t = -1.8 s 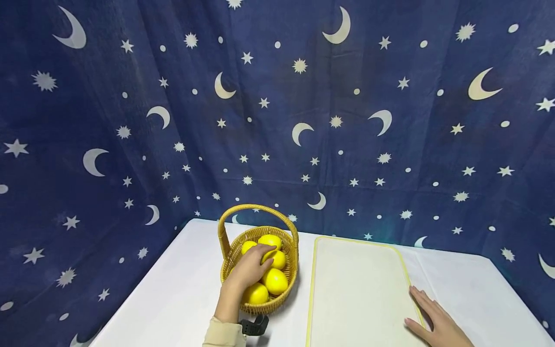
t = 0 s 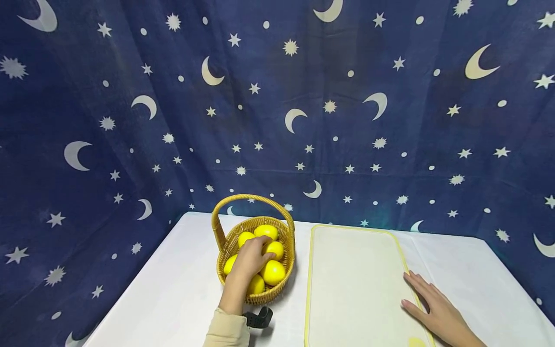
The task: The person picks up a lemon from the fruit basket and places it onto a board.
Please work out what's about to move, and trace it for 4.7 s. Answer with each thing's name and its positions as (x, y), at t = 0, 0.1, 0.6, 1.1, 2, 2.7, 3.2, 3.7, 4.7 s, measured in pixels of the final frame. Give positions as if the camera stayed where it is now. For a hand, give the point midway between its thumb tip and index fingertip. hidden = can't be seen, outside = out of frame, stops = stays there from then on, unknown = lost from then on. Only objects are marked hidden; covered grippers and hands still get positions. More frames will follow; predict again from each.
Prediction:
yellow lemon: (275, 250) (275, 250) (274, 249) (273, 250) (275, 247) (274, 235) (283, 244) (291, 262) (334, 247)
left hand: (275, 248) (274, 248) (274, 248) (275, 249) (277, 245) (277, 232) (287, 242) (298, 260) (340, 248)

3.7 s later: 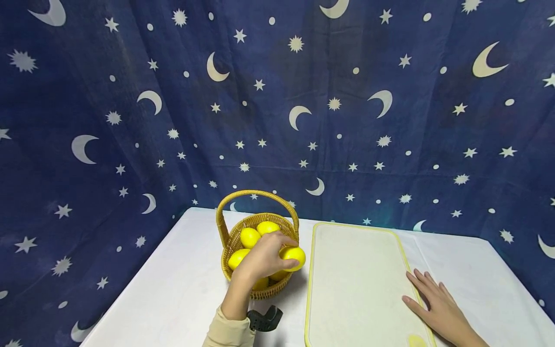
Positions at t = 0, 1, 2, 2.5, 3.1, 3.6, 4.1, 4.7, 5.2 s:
yellow lemon: (293, 258) (336, 244) (330, 233) stops
left hand: (300, 257) (342, 245) (332, 234) (329, 232) stops

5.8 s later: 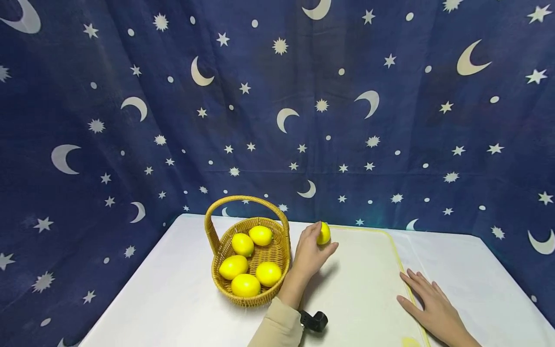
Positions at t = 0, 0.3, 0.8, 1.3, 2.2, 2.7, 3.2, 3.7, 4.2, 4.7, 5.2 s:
yellow lemon: (243, 244) (243, 244) (243, 244) (243, 244) (246, 246) (247, 246) (248, 243) (247, 239) (247, 236) (248, 234) (253, 232)
left hand: (331, 233) (343, 248) (281, 249) (253, 224) (250, 242) (254, 246) (255, 242) (257, 236) (256, 228) (256, 223) (259, 231)

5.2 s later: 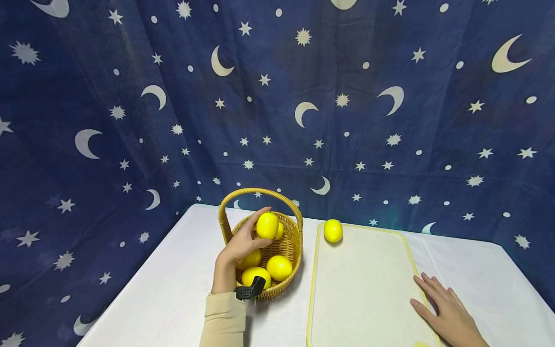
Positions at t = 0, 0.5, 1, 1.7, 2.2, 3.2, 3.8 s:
yellow lemon: (267, 226) (274, 222) (270, 220) (271, 225) (274, 224) (265, 226) (309, 251)
left hand: (272, 225) (278, 223) (275, 220) (275, 222) (278, 225) (269, 224) (315, 251)

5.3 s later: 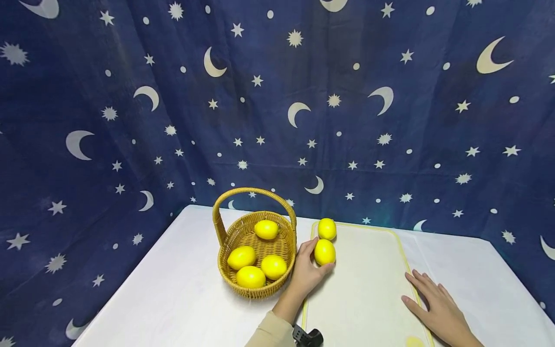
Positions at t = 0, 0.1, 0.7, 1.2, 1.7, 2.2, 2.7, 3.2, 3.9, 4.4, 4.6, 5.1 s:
left hand: (328, 252) (328, 251) (327, 251) (327, 251) (327, 251) (327, 248) (325, 248) (325, 251) (325, 248) (349, 254) (311, 246) (267, 230)

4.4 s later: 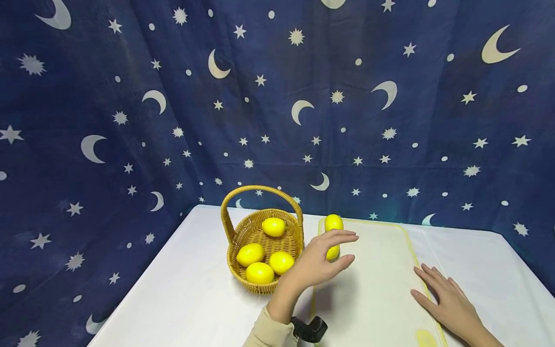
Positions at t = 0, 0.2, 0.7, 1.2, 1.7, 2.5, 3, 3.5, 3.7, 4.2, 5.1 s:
yellow lemon: (273, 227) (273, 227) (273, 227) (275, 227) (275, 231) (277, 235) (274, 237) (274, 238) (274, 238) (275, 236) (276, 228)
left hand: (356, 248) (317, 240) (274, 227) (274, 229) (272, 231) (277, 234) (277, 234) (277, 237) (276, 237) (277, 234) (277, 227)

